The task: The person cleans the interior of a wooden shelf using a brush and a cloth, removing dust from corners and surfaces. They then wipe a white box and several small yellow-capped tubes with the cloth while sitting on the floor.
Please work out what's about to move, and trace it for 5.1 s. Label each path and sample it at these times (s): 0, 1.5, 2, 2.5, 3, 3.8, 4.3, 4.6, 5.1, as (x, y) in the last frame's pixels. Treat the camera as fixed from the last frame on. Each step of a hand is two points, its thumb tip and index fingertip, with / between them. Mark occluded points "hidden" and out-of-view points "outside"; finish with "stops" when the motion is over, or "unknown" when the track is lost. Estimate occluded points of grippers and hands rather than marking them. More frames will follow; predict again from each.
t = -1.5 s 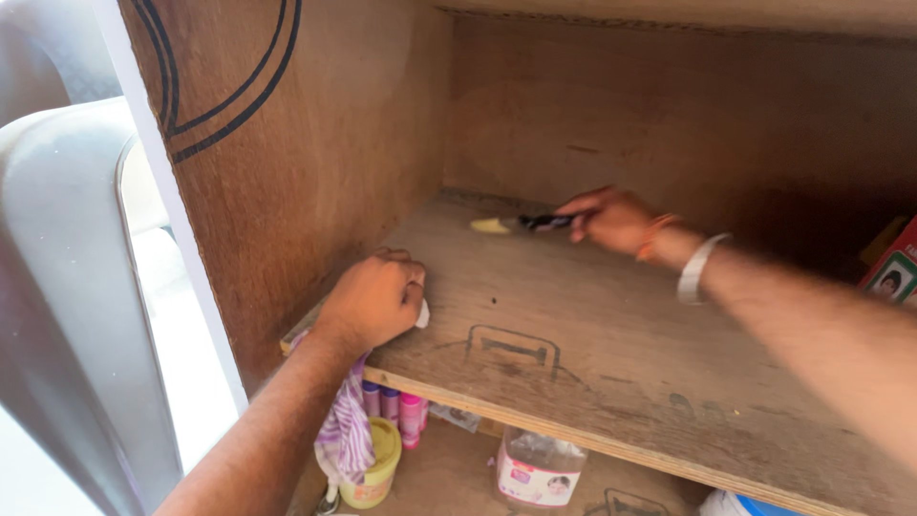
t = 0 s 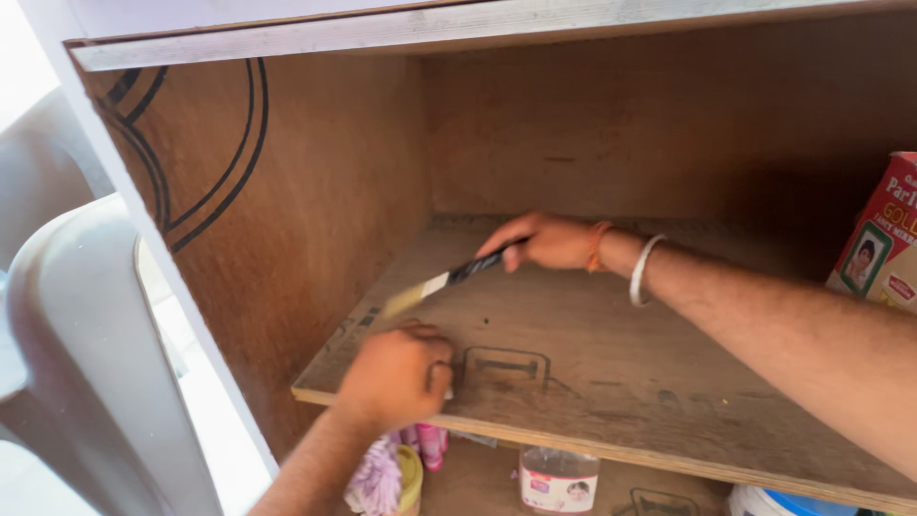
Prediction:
black-handled paintbrush: (453, 277) (522, 345) (594, 331) (633, 415) (655, 393) (706, 378) (706, 378) (706, 378) hidden
purple and white checked cloth: (377, 470) (321, 443) (409, 478) (479, 500) outside (554, 482) (575, 347) (543, 307) (499, 312)
left hand: (441, 366)/(435, 372) (357, 304)/(364, 320) (452, 317)/(448, 327) (541, 355)/(532, 358) (561, 368)/(553, 372) (605, 320)/(599, 334) (516, 235)/(516, 235) (480, 300)/(482, 293) (460, 315)/(452, 270)
right hand: (509, 260)/(486, 255) (589, 321)/(559, 325) (689, 323)/(653, 325) (730, 376)/(692, 393) (764, 375)/(717, 367) (743, 371)/(720, 331) (599, 249)/(590, 231) (533, 264)/(522, 223) (510, 297)/(491, 284)

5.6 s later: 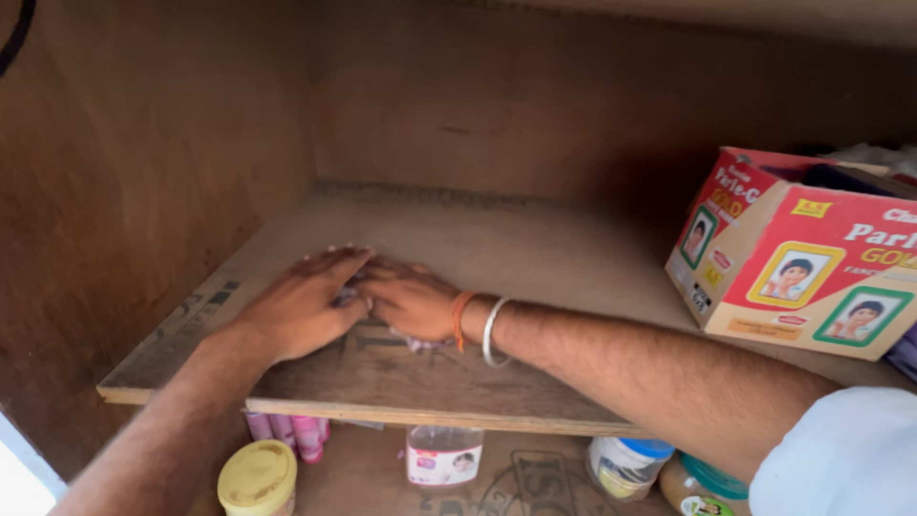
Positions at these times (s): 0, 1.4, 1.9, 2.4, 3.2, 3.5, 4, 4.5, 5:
purple and white checked cloth: (380, 312) (399, 215) (383, 219) (383, 212) (335, 97) (352, 174) (334, 103) (345, 179) (357, 223)
left hand: (361, 302)/(360, 248) (362, 177)/(362, 157) (363, 187)/(359, 167) (366, 190)/(361, 168) (359, 191)/(354, 179) (358, 191)/(352, 175) (359, 198)/(354, 187) (358, 190)/(355, 175) (359, 175)/(360, 169)
right hand: (372, 305)/(352, 290) (386, 180)/(379, 173) (367, 188)/(365, 184) (355, 196)/(352, 186) (331, 84)/(320, 50) (352, 149)/(344, 137) (309, 56)/(298, 25) (336, 173)/(331, 165) (338, 207)/(326, 206)

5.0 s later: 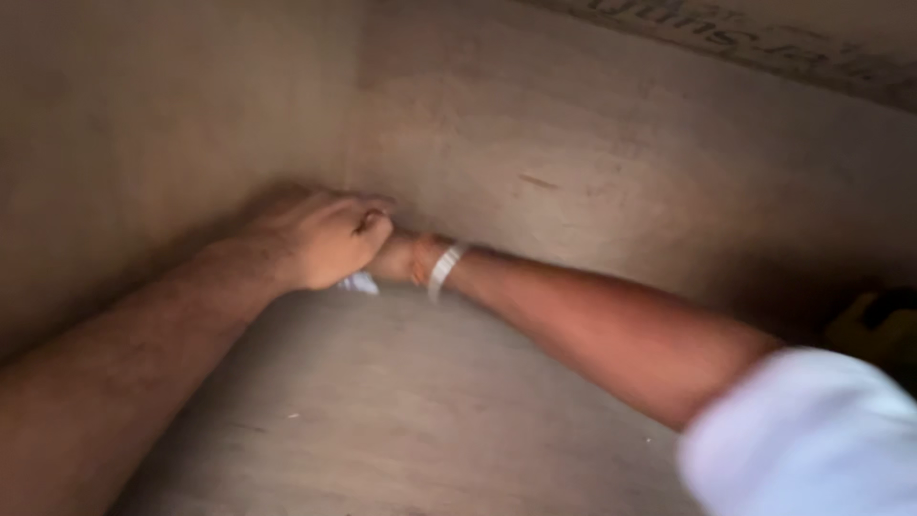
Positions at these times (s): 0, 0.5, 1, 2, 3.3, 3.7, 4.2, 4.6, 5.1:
purple and white checked cloth: (358, 282) (409, 278) (367, 200) (500, 281) (451, 386) (440, 311) (405, 276) (345, 385) outside
left hand: (379, 221)/(381, 208) (370, 230)/(372, 223) (364, 230)/(363, 213) (383, 246)/(399, 218) (312, 306)/(356, 242) (312, 296)/(356, 237) (281, 287)/(329, 222) (230, 305)/(282, 248) unknown
right hand: (334, 255)/(317, 248) (415, 252)/(400, 241) (348, 234)/(334, 216) (553, 275)/(506, 271) (479, 352)/(445, 322) (434, 293)/(412, 280) (366, 236)/(359, 222) (257, 339)/(234, 325) outside

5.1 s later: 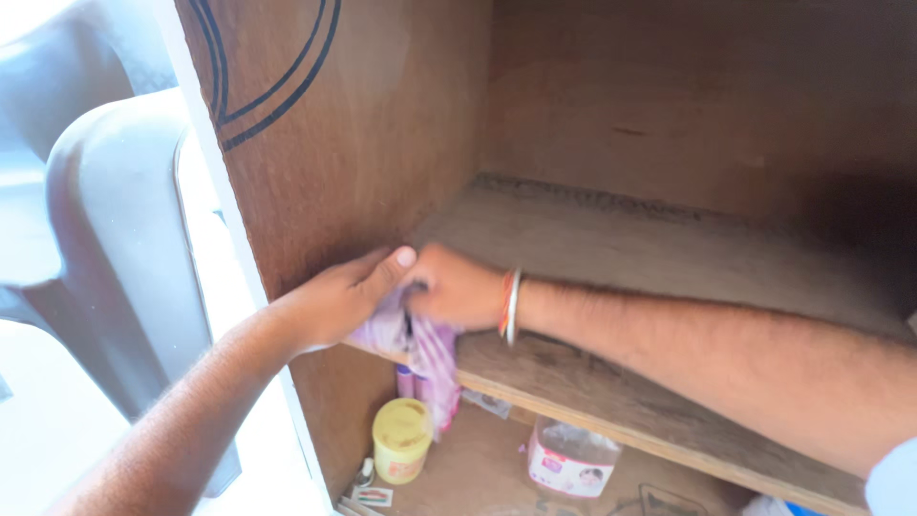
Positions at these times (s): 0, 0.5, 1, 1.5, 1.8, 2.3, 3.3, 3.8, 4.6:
black-handled paintbrush: (780, 395) (780, 395) (780, 395) (780, 395) (780, 395) (780, 395) (780, 395) (785, 396) outside
purple and white checked cloth: (418, 344) (430, 353) (404, 263) (508, 319) (621, 472) (566, 330) (610, 333) (635, 376) (834, 485)
left hand: (408, 258)/(409, 257) (386, 343)/(402, 308) (368, 295)/(394, 279) (463, 370)/(513, 323) (539, 467)/(631, 454) (543, 368)/(550, 312) (581, 348)/(560, 301) (600, 362)/(624, 324) (803, 448)/(829, 426)
right hand: (410, 309)/(373, 302) (446, 331)/(409, 313) (439, 239)/(412, 236) (548, 317)/(517, 300) (689, 434)/(646, 426) (569, 355)/(552, 330) (577, 424)/(593, 349) (824, 438)/(814, 377) outside

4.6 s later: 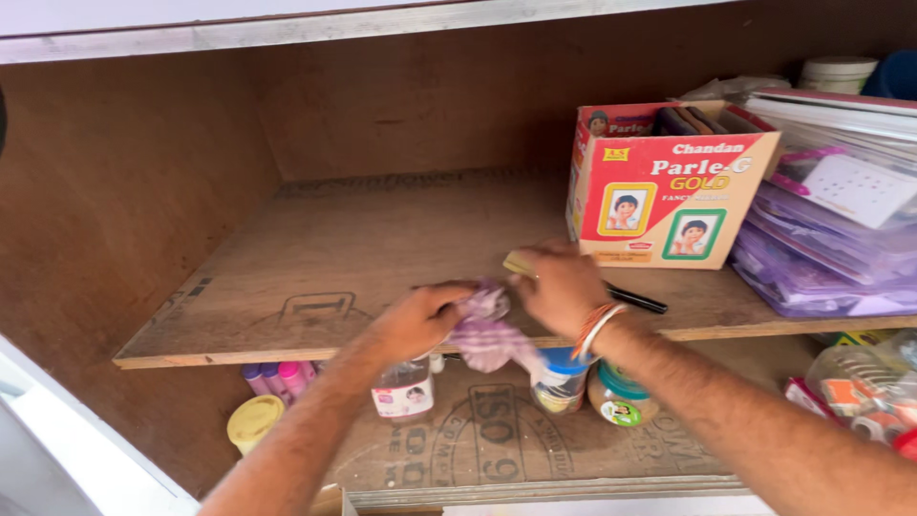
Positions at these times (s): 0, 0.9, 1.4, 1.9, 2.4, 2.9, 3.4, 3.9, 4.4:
purple and white checked cloth: (484, 327) (410, 320) (411, 299) (369, 275) (380, 249) (386, 264) (372, 281) (338, 247) (354, 245)
left hand: (460, 312)/(480, 294) (363, 290)/(367, 248) (275, 300)/(261, 265) (308, 290)/(302, 258) (317, 256)/(317, 231) (320, 253)/(319, 229) (374, 302)/(373, 246) (393, 298)/(391, 242) (415, 311)/(418, 274)
right hand: (517, 282)/(518, 256) (373, 325)/(376, 293) (385, 300)/(379, 272) (356, 277)/(351, 253) (362, 248)/(360, 237) (337, 274)/(341, 248) (327, 272)/(329, 248) (323, 283)/(326, 258) (323, 287)/(329, 255)

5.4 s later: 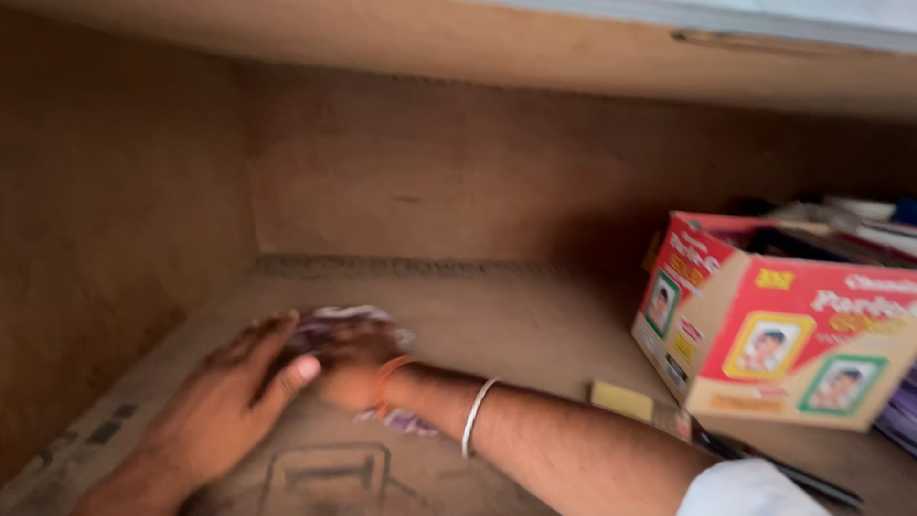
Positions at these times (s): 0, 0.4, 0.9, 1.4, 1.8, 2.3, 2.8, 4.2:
black-handled paintbrush: (688, 427) (688, 427) (688, 427) (688, 427) (688, 427) (688, 427) (688, 427) (810, 428)
purple and white checked cloth: (365, 344) (406, 341) (383, 249) (512, 288) (417, 327) (536, 304) (519, 379) (610, 464)
left hand: (309, 367)/(286, 314) (328, 316)/(305, 275) (308, 288)/(277, 261) (368, 291)/(346, 254) (359, 298)/(350, 268) (369, 314)/(356, 279) (479, 388)/(454, 346) (643, 435)/(644, 397)
right hand: (310, 373)/(301, 340) (357, 368)/(360, 337) (361, 257)/(365, 252) (475, 298)/(473, 281) (369, 334)/(363, 315) (482, 299)/(501, 288) (482, 417)/(470, 385) (840, 447)/(789, 401)

